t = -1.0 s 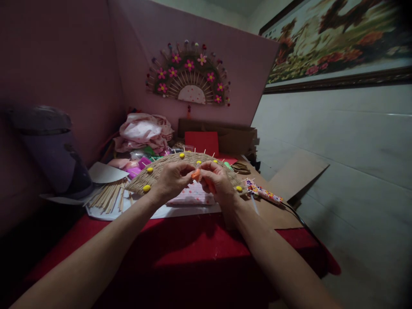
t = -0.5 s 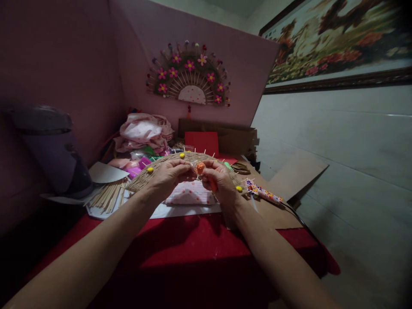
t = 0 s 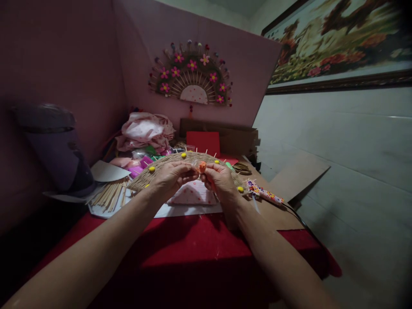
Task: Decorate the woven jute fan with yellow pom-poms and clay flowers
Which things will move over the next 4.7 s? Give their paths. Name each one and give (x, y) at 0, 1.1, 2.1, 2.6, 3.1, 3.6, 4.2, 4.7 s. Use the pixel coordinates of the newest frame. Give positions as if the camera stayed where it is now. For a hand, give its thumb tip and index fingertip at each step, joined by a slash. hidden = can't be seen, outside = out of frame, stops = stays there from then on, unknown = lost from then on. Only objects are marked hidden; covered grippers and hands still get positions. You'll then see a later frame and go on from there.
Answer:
left hand: (194, 168)/(194, 168) (191, 169)/(192, 169) (195, 166)/(197, 169) (193, 167)/(194, 167) (196, 169)/(196, 167) (195, 173)/(194, 169) (196, 173)/(193, 167) (192, 168)/(188, 163)
right hand: (203, 168)/(201, 169) (199, 175)/(202, 169) (208, 168)/(207, 166) (208, 170)/(207, 168) (208, 169)/(208, 167) (204, 166)/(206, 168) (208, 167)/(209, 166) (210, 169)/(211, 170)

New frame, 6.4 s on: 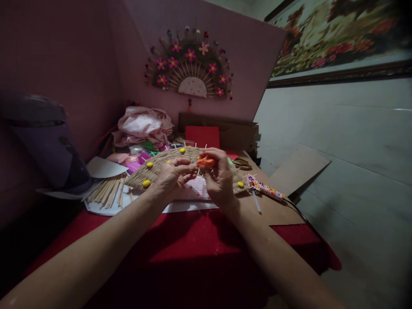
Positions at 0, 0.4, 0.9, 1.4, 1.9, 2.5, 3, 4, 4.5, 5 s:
orange clay lump: (206, 162) (206, 163) (216, 156) (220, 154) (218, 155) (216, 155) (215, 159) (211, 169) (210, 170) (209, 172)
left hand: (196, 169)/(189, 161) (196, 168)/(189, 159) (191, 169)/(188, 159) (194, 171)/(190, 161) (188, 166)/(186, 158) (194, 168)/(191, 159) (193, 167)/(188, 159) (188, 164)/(185, 161) (190, 164)/(188, 159) (192, 166)/(190, 158)
right hand: (206, 165)/(209, 153) (205, 163)/(208, 152) (211, 159)/(217, 148) (218, 154)/(223, 147) (217, 152)/(220, 149) (211, 157)/(217, 149) (206, 161)/(213, 154) (195, 168)/(199, 164) (198, 166)/(200, 169) (198, 167)/(199, 171)

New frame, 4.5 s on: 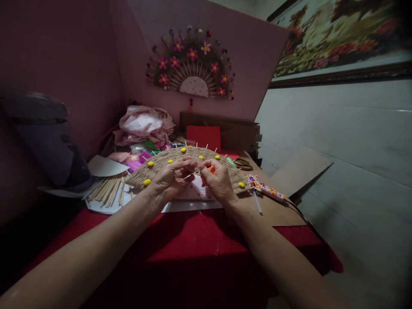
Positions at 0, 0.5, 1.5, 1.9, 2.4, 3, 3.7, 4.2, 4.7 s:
orange clay lump: (211, 170) (210, 172) (208, 175) (212, 171) (214, 169) (213, 169) (213, 169) (214, 169) (220, 161)
left hand: (190, 163)/(189, 158) (193, 165)/(191, 158) (192, 164)/(189, 154) (191, 165)/(188, 158) (195, 167)/(194, 157) (195, 170)/(198, 155) (195, 172)/(198, 156) (196, 173)/(197, 154) (193, 174)/(192, 154)
right hand: (199, 165)/(200, 169) (198, 167)/(199, 171) (203, 161)/(198, 164) (200, 164)/(200, 170) (203, 162)/(203, 167) (202, 162)/(201, 167) (202, 163)/(201, 168) (204, 162)/(202, 166) (214, 161)/(215, 150)

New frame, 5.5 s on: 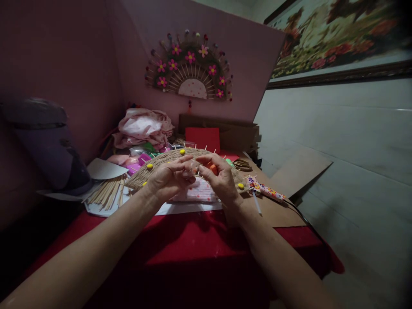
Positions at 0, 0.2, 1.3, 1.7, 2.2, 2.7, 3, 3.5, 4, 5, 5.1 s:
orange clay lump: (213, 169) (211, 172) (214, 164) (215, 164) (207, 166) (213, 172) (212, 172) (211, 174) (209, 174) (217, 162) (225, 158)
right hand: (200, 167)/(199, 162) (196, 169)/(196, 170) (204, 166)/(207, 158) (209, 166)/(213, 154) (207, 167)/(207, 156) (201, 166)/(199, 169) (202, 168)/(200, 171) (202, 168)/(200, 172) (201, 171)/(199, 174) (210, 165)/(215, 151) (216, 162)/(226, 147)

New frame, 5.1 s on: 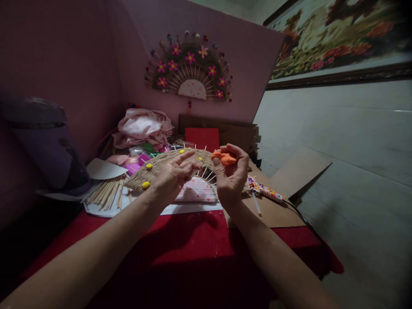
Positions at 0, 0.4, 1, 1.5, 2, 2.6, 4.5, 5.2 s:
orange clay lump: (223, 158) (222, 161) (204, 167) (205, 168) (218, 163) (215, 167) (177, 166) (172, 157)
clear plastic wrapper: (198, 165) (198, 168) (193, 170) (193, 171) (192, 174) (196, 168) (217, 149) (217, 149)
left hand: (196, 170)/(195, 153) (202, 169)/(202, 152) (197, 175)/(198, 155) (194, 170)/(197, 158) (191, 172)/(195, 161) (193, 166)/(194, 156) (181, 144)/(194, 154) (182, 142)/(172, 167)
right hand: (215, 162)/(225, 147) (216, 163)/(224, 148) (207, 166)/(209, 154) (203, 168)/(204, 158) (208, 166)/(210, 154) (200, 166)/(205, 161) (175, 172)/(173, 146) (185, 183)/(181, 168)

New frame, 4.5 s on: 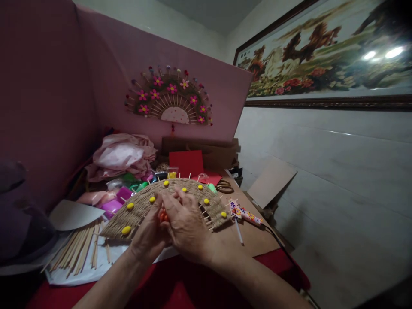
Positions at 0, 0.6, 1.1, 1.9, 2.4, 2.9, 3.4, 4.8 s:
orange clay lump: (164, 216) (158, 208) (162, 210) (189, 224) (175, 231) (186, 227) (173, 234) (179, 229)
left hand: (168, 193)/(180, 198) (169, 191)/(158, 217) (170, 194)/(170, 189) (194, 215)/(193, 219) (185, 213)/(182, 219) (193, 214)/(194, 218) (186, 215)/(187, 216) (184, 208)/(185, 223)
right hand: (162, 222)/(159, 193) (173, 238)/(168, 222) (182, 233)/(178, 219) (184, 257)/(172, 255) (184, 253)/(172, 251) (182, 257)/(170, 258) (177, 261)/(169, 264) (177, 264)/(169, 266)

